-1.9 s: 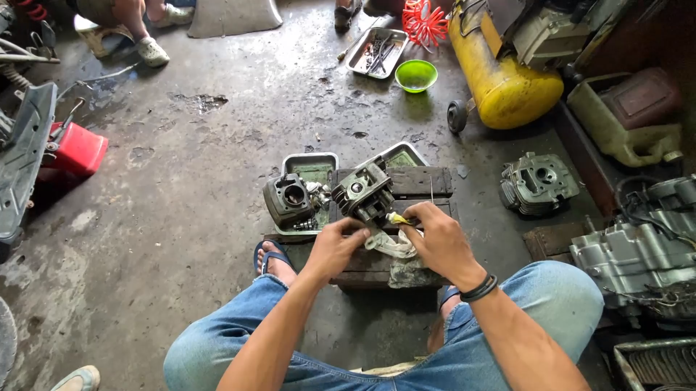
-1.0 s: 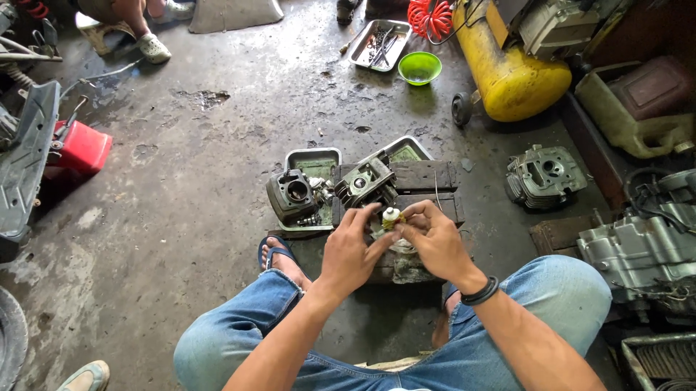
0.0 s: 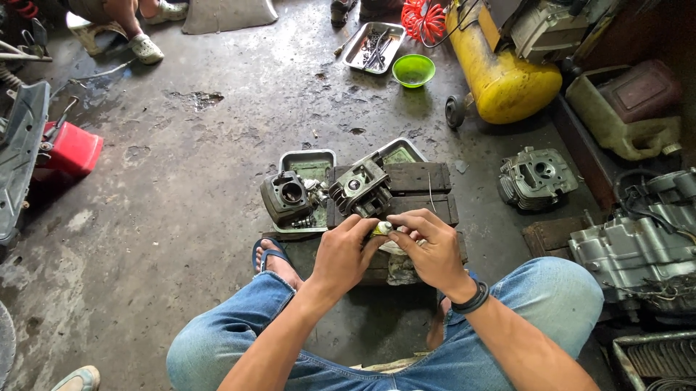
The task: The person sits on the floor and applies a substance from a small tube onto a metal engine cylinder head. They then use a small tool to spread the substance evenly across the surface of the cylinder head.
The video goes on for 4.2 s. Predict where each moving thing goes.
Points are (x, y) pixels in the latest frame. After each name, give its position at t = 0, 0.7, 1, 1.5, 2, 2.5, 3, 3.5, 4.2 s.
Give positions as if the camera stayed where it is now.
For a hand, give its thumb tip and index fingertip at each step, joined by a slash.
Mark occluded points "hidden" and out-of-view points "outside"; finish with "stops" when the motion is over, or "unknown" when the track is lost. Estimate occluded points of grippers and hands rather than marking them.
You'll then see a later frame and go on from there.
small yellow tube: (382, 228) (379, 227) (378, 230) (402, 218) (394, 225) (389, 226) (390, 228) (392, 231) (409, 250)
left hand: (386, 239)/(380, 225) (385, 238)/(378, 226) (386, 242)/(376, 226) (366, 234)/(360, 233) (367, 224)/(359, 220) (382, 218)/(377, 218) (388, 238)/(387, 217) (381, 231)/(384, 225) (388, 255)/(402, 244)
right hand: (390, 230)/(391, 216) (391, 234)/(388, 218) (390, 236)/(397, 192) (411, 215)/(422, 179) (398, 229)/(409, 187) (390, 235)/(401, 193) (394, 235)/(404, 196) (392, 240)/(398, 197) (407, 239)/(399, 203)

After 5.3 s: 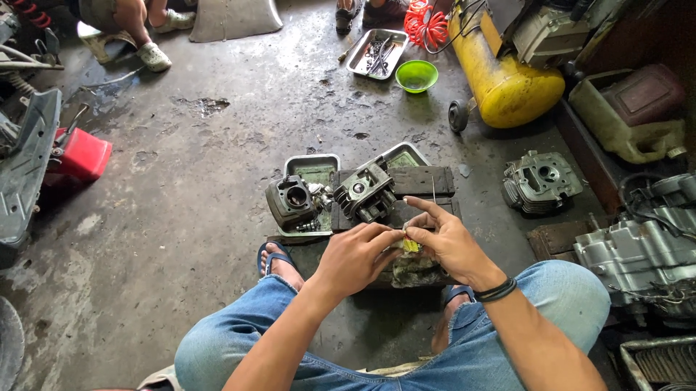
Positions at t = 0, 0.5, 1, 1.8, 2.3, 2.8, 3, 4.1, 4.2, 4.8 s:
small yellow tube: (410, 243) (423, 231) (430, 208) (415, 178) stops
right hand: (410, 228)/(410, 198) (427, 218)/(431, 191) (440, 205)/(450, 180) (416, 168)/(418, 151) (398, 212)/(391, 195) (381, 236)/(374, 205) (377, 229)/(371, 198) (389, 221)/(373, 197) stops

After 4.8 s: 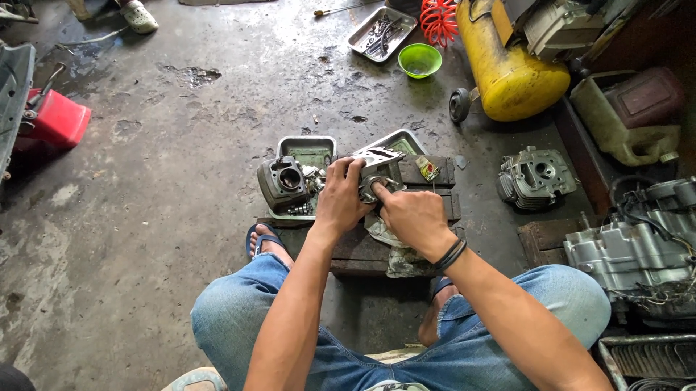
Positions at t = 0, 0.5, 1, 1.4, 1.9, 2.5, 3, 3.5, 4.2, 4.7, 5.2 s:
right hand: (392, 205)/(373, 182) (392, 206)/(383, 186) (380, 207)/(374, 189) (377, 211)/(372, 191) (382, 208)/(372, 190) (391, 217)/(383, 191) (388, 210)/(379, 186) (389, 209)/(375, 188) (375, 208)/(371, 183) (395, 187)/(370, 178) (400, 178)/(365, 181)

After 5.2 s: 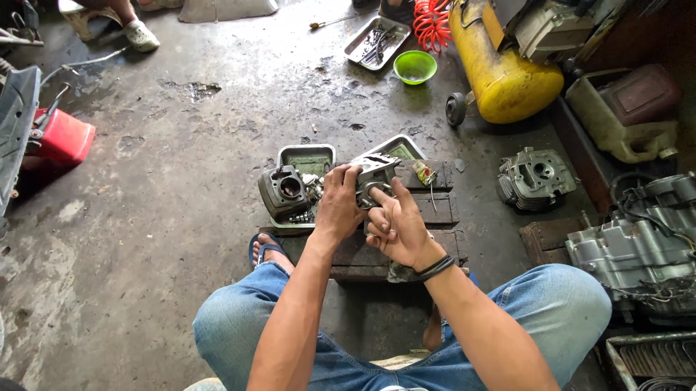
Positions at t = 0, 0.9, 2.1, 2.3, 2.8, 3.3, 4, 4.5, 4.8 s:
right hand: (397, 183)/(363, 186) (404, 181)/(375, 192) (396, 218)/(372, 199) (402, 215)/(384, 199) (381, 212)/(370, 194) (383, 209)/(374, 195) (391, 207)/(377, 190) (411, 198)/(393, 175) (416, 197)/(404, 177)

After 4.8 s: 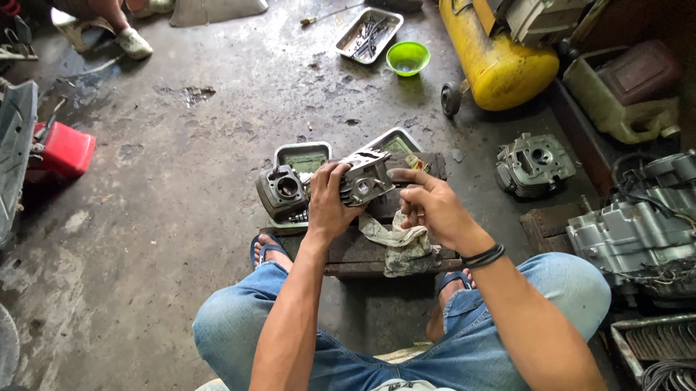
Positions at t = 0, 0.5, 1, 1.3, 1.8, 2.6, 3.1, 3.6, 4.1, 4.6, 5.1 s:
metal engine cylinder head: (363, 179) (353, 189) (359, 195) (359, 195) (362, 197) stops
left hand: (366, 204)/(349, 163) (346, 208)/(354, 166) (352, 211)/(366, 171) (353, 212)/(367, 174) (355, 214)/(370, 177) stops
right hand: (406, 192)/(393, 172) (391, 216)/(378, 194) (382, 220)/(373, 202) (380, 218)/(371, 200) (385, 218)/(379, 210) (389, 215)/(382, 211) (387, 211)/(389, 209) (395, 217)/(385, 206) (380, 229)/(367, 217) (382, 226)/(371, 221) (384, 224)/(367, 213)

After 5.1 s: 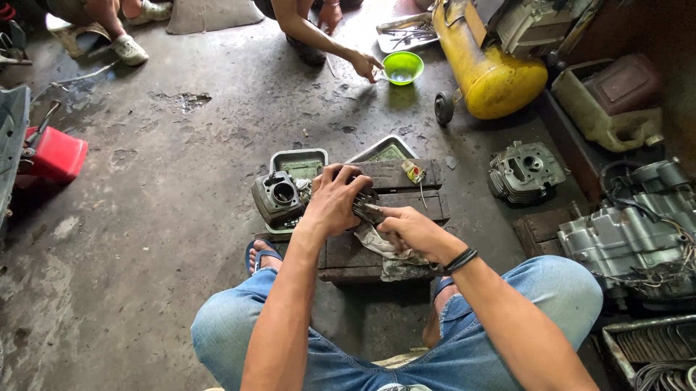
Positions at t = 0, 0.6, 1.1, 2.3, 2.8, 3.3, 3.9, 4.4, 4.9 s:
metal engine cylinder head: (362, 203) (360, 203) (361, 204) (351, 208) stops
dirty white rag: (396, 254) (396, 254) (396, 254) (391, 259) (419, 240) stops
left hand: (352, 219)/(368, 185) (352, 219)/(367, 184) (352, 220)/(367, 185) (347, 232)/(361, 195) (348, 238)/(359, 200) (346, 238)/(358, 198) (347, 237)/(357, 201) stops
right hand: (380, 228)/(363, 217) (381, 232)/(364, 221) (379, 228)/(376, 226) (377, 242)/(361, 215) (380, 232)/(356, 219) (383, 227)/(357, 223) (384, 225)/(353, 222) (388, 227)/(354, 224) (396, 219)/(353, 221)

